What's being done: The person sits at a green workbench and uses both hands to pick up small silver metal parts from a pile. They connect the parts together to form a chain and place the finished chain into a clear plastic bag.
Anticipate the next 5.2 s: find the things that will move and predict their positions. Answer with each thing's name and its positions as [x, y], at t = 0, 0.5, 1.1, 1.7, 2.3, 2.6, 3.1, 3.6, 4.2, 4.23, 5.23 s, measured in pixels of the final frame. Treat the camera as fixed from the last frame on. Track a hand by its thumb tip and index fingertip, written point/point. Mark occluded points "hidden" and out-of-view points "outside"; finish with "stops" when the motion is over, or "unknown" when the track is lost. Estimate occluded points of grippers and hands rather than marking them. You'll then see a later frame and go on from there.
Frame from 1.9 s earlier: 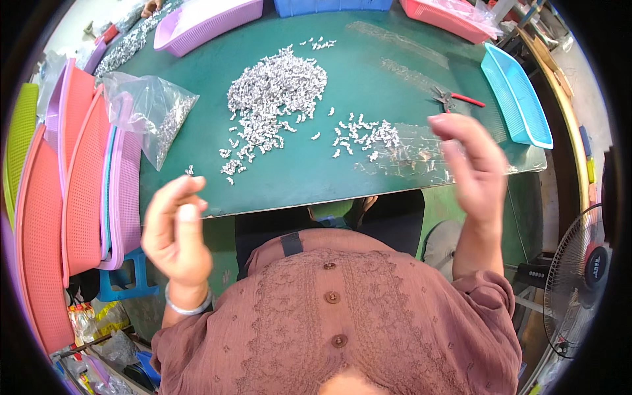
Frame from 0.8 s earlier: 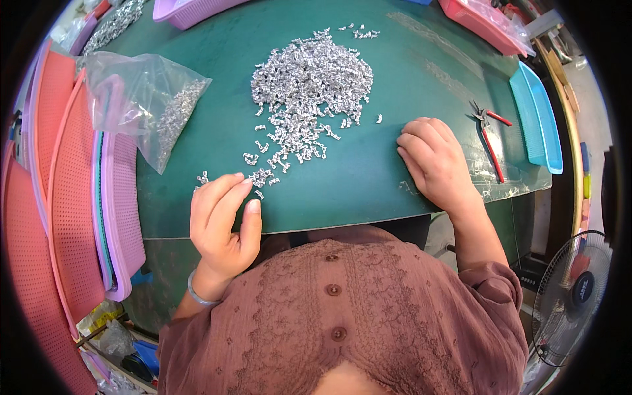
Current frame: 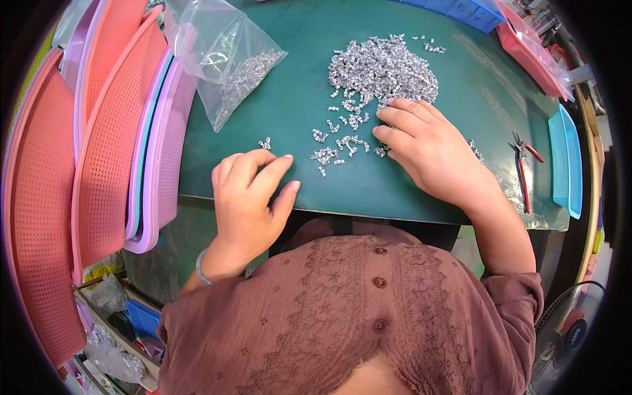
left hand: [289, 186]/[287, 158] [327, 184]/[335, 164] [279, 171]/[284, 160] [267, 158]/[260, 133] [269, 157]/[262, 134] [265, 158]/[262, 136] [263, 159]/[260, 139] [314, 191]/[322, 169] [336, 183]/[355, 161] [336, 182]/[356, 162] [338, 180]/[346, 157]
right hand: [393, 150]/[380, 129] [385, 151]/[384, 143] [376, 151]/[373, 141] [376, 150]/[377, 141] [367, 147]/[366, 139] [365, 159]/[364, 144] [299, 119]/[295, 112] [390, 151]/[368, 136] [403, 170]/[396, 157] [402, 171]/[395, 159] [400, 167]/[398, 158]

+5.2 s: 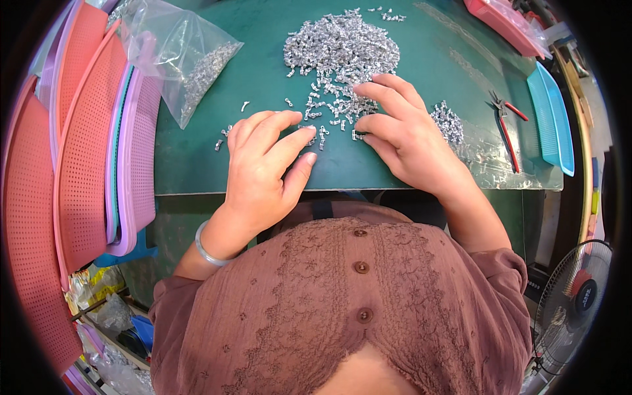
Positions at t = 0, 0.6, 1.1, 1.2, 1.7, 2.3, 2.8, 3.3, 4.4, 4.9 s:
bunch of silver chain links: [354, 135] [354, 135] [354, 135] [354, 135] [370, 133] [370, 132] [359, 134] [353, 135] [355, 143] [350, 144]
left hand: [306, 158]/[310, 133] [313, 156]/[320, 133] [331, 155]/[336, 134] [329, 155]/[334, 134] [350, 145]/[354, 133] [359, 139]/[356, 135] [344, 138]/[346, 131] [340, 140]/[339, 133] [347, 144]/[352, 143] [344, 143]/[348, 142]
right hand: [370, 137]/[366, 128] [372, 143]/[372, 134] [369, 141]/[372, 134] [370, 140]/[371, 134] [380, 138]/[377, 136] [375, 136]/[378, 129] [368, 145]/[370, 134] [369, 138]/[370, 132] [371, 140]/[371, 126] [384, 137]/[383, 126]

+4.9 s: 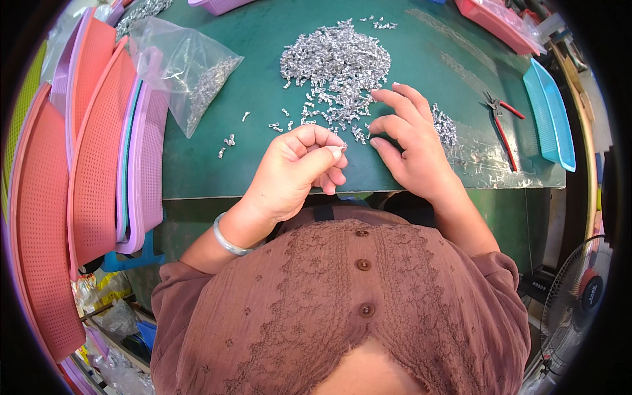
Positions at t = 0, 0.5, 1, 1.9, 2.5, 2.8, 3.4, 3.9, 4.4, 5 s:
bunch of silver chain links: [343, 149] [330, 152] [339, 151] [355, 151] [328, 154] [337, 152] [355, 148] [352, 150] [348, 145] hidden
small silver metal part: [366, 136] [370, 144] [370, 150] hidden hidden hidden hidden hidden hidden hidden

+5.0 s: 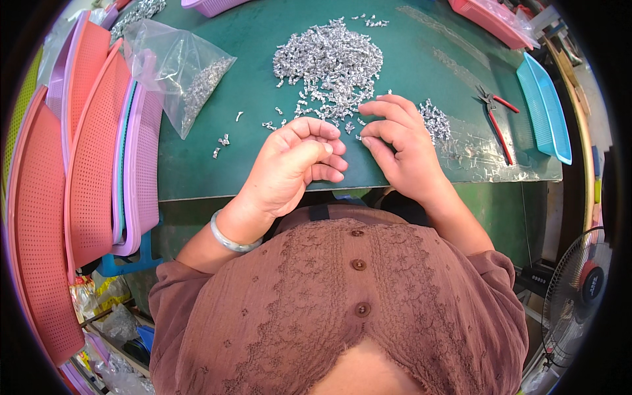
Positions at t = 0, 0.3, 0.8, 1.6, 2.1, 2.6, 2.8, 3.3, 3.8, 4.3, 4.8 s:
bunch of silver chain links: hidden hidden hidden [350, 145] [350, 143] hidden hidden hidden [346, 144] [331, 145] [321, 164]
small silver metal part: [358, 138] [402, 117] hidden hidden hidden hidden hidden hidden hidden hidden hidden
small silver metal part: [361, 121] [361, 121] [361, 122] [352, 144] [353, 143] hidden hidden hidden hidden hidden hidden
small silver metal part: [350, 127] [350, 127] [350, 127] [350, 127] [350, 127] [350, 127] [349, 128] [348, 136] [347, 144] hidden hidden
left hand: [324, 141]/[335, 134] [326, 144]/[337, 138] [329, 144]/[338, 139] [343, 144]/[345, 147] [342, 144]/[345, 146] [331, 139]/[339, 141] [330, 139]/[337, 141] [333, 140]/[341, 141] [338, 145]/[340, 144] [324, 146]/[330, 142] [329, 145]/[337, 136]
right hand: [367, 141]/[367, 135] [409, 121]/[410, 115] [369, 129]/[370, 121] [360, 147]/[362, 138] [362, 148]/[361, 139] [385, 129]/[384, 122] [358, 133]/[359, 128] [359, 139]/[363, 135] [363, 141]/[359, 129] [369, 139]/[366, 131] [366, 139]/[366, 136]

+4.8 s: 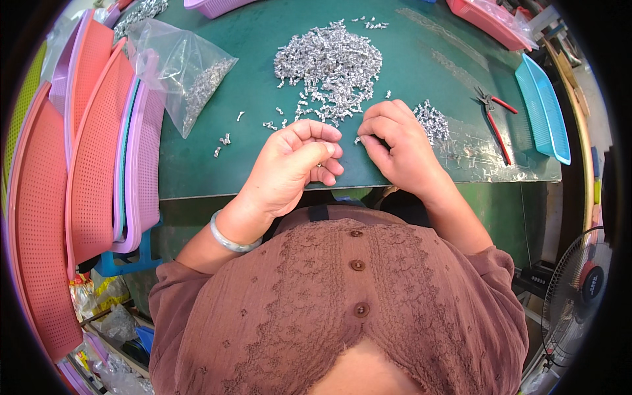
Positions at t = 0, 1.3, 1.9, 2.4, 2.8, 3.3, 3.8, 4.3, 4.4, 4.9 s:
bunch of silver chain links: [321, 164] [315, 163] [315, 164] [351, 142] [349, 141] [336, 144] [324, 152] [346, 141] stops
small silver metal part: hidden hidden [363, 127] [354, 140] [351, 140] hidden hidden hidden hidden hidden
small silver metal part: hidden hidden hidden hidden hidden hidden [353, 124] [348, 140] [349, 141] hidden
left hand: [329, 145]/[337, 136] [324, 143]/[336, 137] [325, 143]/[335, 138] [341, 140]/[350, 145] [342, 139]/[346, 143] [330, 143]/[333, 143] [323, 144]/[334, 137] [339, 137]/[345, 141] [339, 138]/[345, 141] [333, 142]/[340, 140]
right hand: [365, 139]/[366, 136] [379, 117]/[374, 110] [372, 126]/[371, 122] [363, 144]/[366, 138] [364, 147]/[365, 134] [369, 128]/[357, 118] [361, 129]/[363, 123] [357, 144]/[360, 136] [357, 146]/[358, 137] [372, 130]/[365, 118]

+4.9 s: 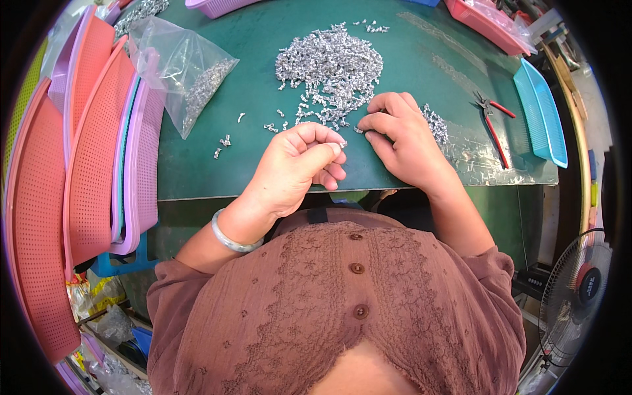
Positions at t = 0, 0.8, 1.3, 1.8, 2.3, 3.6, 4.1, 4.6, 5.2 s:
bunch of silver chain links: [343, 145] [350, 142] [345, 142] [323, 154] [326, 154] [327, 151] [335, 160] [339, 149] [326, 154]
small silver metal part: [358, 130] [352, 141] [347, 141] hidden hidden hidden hidden hidden hidden
left hand: [333, 145]/[340, 143] [343, 139]/[349, 145] [337, 141]/[341, 141] [318, 131]/[327, 134] [325, 135]/[335, 134] [323, 139]/[334, 132] [345, 138]/[349, 144] [337, 144]/[339, 140] [327, 144]/[334, 138]
right hand: [372, 133]/[365, 121] [360, 146]/[361, 136] [361, 139]/[352, 125] [368, 142]/[367, 131] [367, 138]/[370, 133] [364, 141]/[365, 136] [360, 150]/[361, 138] [354, 135]/[341, 120] [370, 141]/[367, 129]

